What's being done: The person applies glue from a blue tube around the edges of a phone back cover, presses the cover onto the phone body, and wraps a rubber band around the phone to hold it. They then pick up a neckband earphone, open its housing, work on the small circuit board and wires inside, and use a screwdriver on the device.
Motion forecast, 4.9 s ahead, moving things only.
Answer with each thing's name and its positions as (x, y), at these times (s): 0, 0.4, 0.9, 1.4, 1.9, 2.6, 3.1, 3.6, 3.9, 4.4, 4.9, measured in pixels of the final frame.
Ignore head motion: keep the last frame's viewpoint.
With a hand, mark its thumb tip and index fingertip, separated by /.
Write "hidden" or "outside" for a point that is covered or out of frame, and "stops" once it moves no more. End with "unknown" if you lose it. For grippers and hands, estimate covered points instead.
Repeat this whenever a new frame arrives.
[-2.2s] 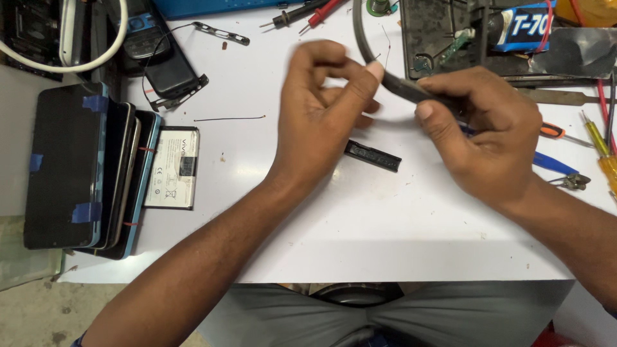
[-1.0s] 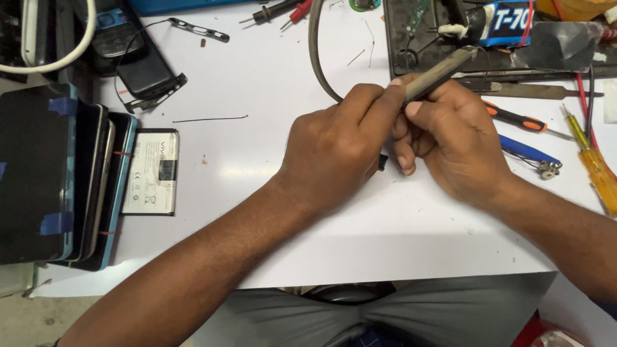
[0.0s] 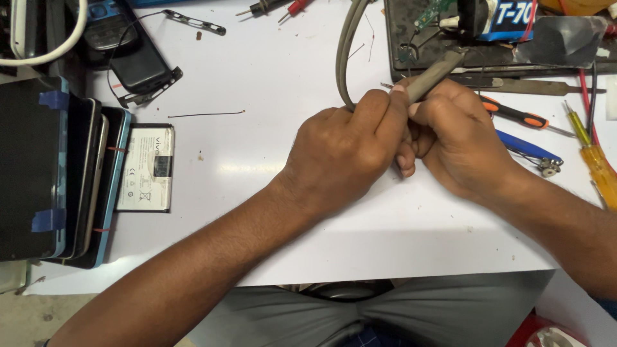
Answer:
black neckband earphone: (415, 89) (416, 82) (393, 73) (385, 58) (375, 61) (349, 65) (357, 75) (372, 72) (370, 66) (371, 38) (365, 72)
left hand: (401, 119)/(391, 90) (388, 108)/(400, 80) (356, 82)/(365, 67) (362, 72)/(362, 18) (366, 73)/(383, 43) (337, 69)/(364, 62) (347, 85)/(369, 89) (371, 128)/(394, 75) (370, 134)/(388, 61) (350, 63)/(368, 55) (352, 63)/(362, 98)
right hand: (415, 110)/(397, 116) (415, 106)/(401, 114) (469, 61)/(436, 61) (415, 104)/(392, 108) (398, 119)/(378, 105) outside outside outside/(497, 13) outside (486, 13)/outside (401, 67)/(380, 62)

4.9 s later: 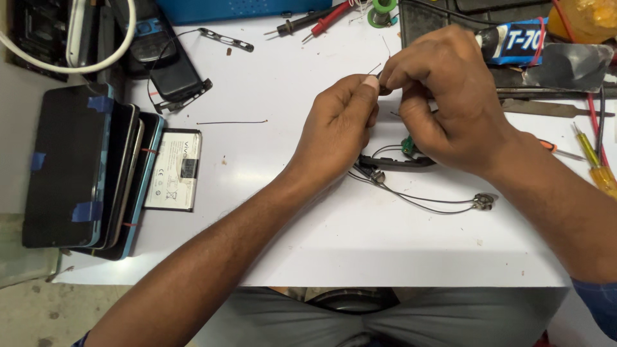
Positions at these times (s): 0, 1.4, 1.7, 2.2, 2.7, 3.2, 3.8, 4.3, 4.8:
black neckband earphone: (384, 89) (357, 52) (322, 62) (290, 17) (307, 21) (318, 33) (330, 38) (331, 36) (327, 26)
yellow tester screwdriver: (606, 171) (606, 171) (606, 171) outside (597, 127) (388, 91) (401, 96) (399, 102) (389, 111)
left hand: (371, 80)/(379, 112) (343, 54)/(371, 67) (305, 40)/(343, 51) (273, 13)/(300, 26) (281, 15)/(323, 38) (291, 18)/(341, 45) (306, 27)/(351, 60) (310, 33)/(343, 67) (328, 42)/(341, 75)
right hand: (417, 85)/(399, 80) (525, 26)/(518, 20) (576, 39)/(564, 43) outside (576, 154)/(566, 140) (379, 113)/(384, 86) (389, 113)/(387, 80) (384, 120)/(375, 84) (385, 131)/(367, 90)

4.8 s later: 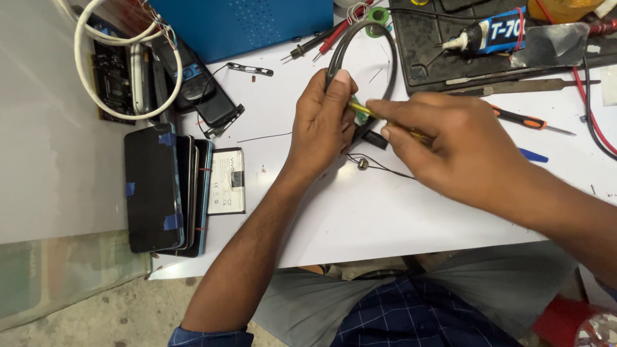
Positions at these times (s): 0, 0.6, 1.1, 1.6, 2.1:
black neckband earphone: (336, 63) (334, 60) (336, 59) (336, 62) (348, 69)
yellow tester screwdriver: (390, 122) (395, 142) (396, 144) (392, 143) (418, 112)
left hand: (340, 75)/(352, 95) (335, 72)/(349, 88) (338, 75)/(351, 91) (338, 74)/(353, 93) (362, 99)/(365, 76)
right hand: (390, 136)/(373, 107) (388, 152)/(372, 126) (397, 155)/(376, 132) (411, 160)/(377, 131) (418, 124)/(405, 101)

